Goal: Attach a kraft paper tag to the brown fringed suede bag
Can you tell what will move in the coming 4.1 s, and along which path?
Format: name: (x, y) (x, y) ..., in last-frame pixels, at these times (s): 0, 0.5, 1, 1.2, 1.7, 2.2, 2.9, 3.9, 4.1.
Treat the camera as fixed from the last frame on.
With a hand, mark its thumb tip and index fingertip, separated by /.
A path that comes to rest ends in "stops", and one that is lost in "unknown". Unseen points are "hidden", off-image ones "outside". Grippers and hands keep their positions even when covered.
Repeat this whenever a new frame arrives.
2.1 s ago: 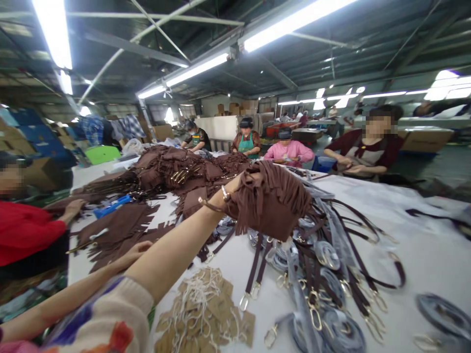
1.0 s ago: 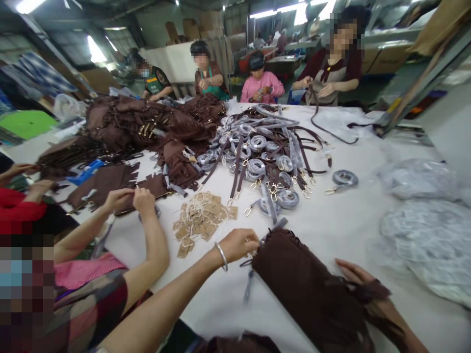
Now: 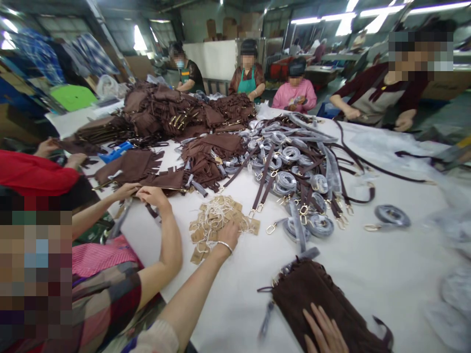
kraft paper tag with string: hidden hidden (225, 244) (240, 263) (251, 294) (255, 302) (260, 312) (259, 326) (257, 332)
left hand: (238, 233)/(240, 230) (231, 223)/(230, 224) (230, 224)/(225, 224) (242, 241)/(237, 239) (271, 270)/(265, 267) (281, 277)/(275, 274) (269, 288)/(263, 281) (273, 315)/(270, 302) (265, 320)/(267, 308)
right hand: (308, 335)/(306, 311) (308, 336)/(307, 312) (306, 331)/(306, 311) (291, 303)/(289, 287) (265, 273)/(266, 262) (256, 285)/(258, 276) (266, 284)/(267, 281) (287, 327)/(289, 330) (297, 318)/(297, 319)

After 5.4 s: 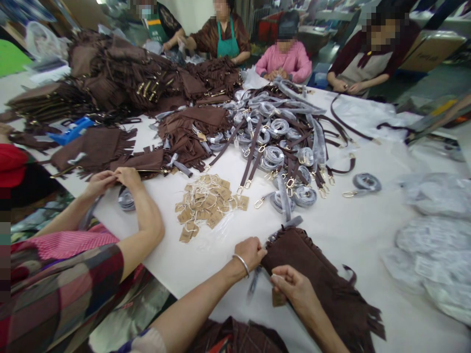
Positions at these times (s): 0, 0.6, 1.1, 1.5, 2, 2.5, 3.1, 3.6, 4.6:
brown fringed suede bag: (318, 280) (319, 279) (318, 277) (310, 272) (307, 273) (305, 271) (304, 269) (304, 270) (304, 266)
kraft paper tag with string: (278, 295) (280, 286) (276, 281) (270, 280) (263, 276) (258, 286) (256, 281) (257, 282) hidden
left hand: (263, 250)/(261, 252) (265, 249)/(268, 254) (271, 250)/(270, 258) (259, 243)/(258, 247) (252, 256)/(255, 271) (258, 262)/(254, 277) (251, 258)/(250, 270) (254, 264)/(258, 268) (255, 258)/(250, 269)
right hand: (272, 276)/(273, 275) (272, 260)/(271, 259) (272, 254)/(272, 256) (275, 257)/(274, 256) (265, 261)/(265, 261) (256, 269)/(255, 272) (259, 271)/(259, 252) (262, 272)/(260, 251) (256, 265)/(256, 270)

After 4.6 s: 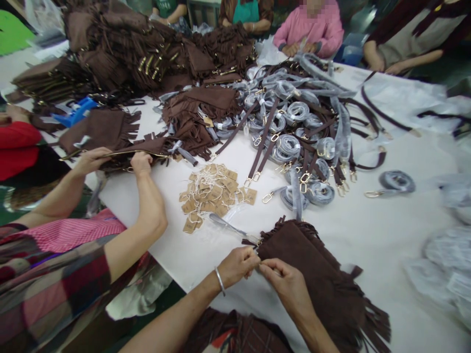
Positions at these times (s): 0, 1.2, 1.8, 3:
left hand: (260, 257)/(254, 267) (257, 249)/(253, 264) (257, 270)/(259, 276) (255, 250)/(256, 254)
right hand: (261, 265)/(261, 270) (273, 261)/(274, 271) (269, 277)/(270, 286) (259, 259)/(257, 257)

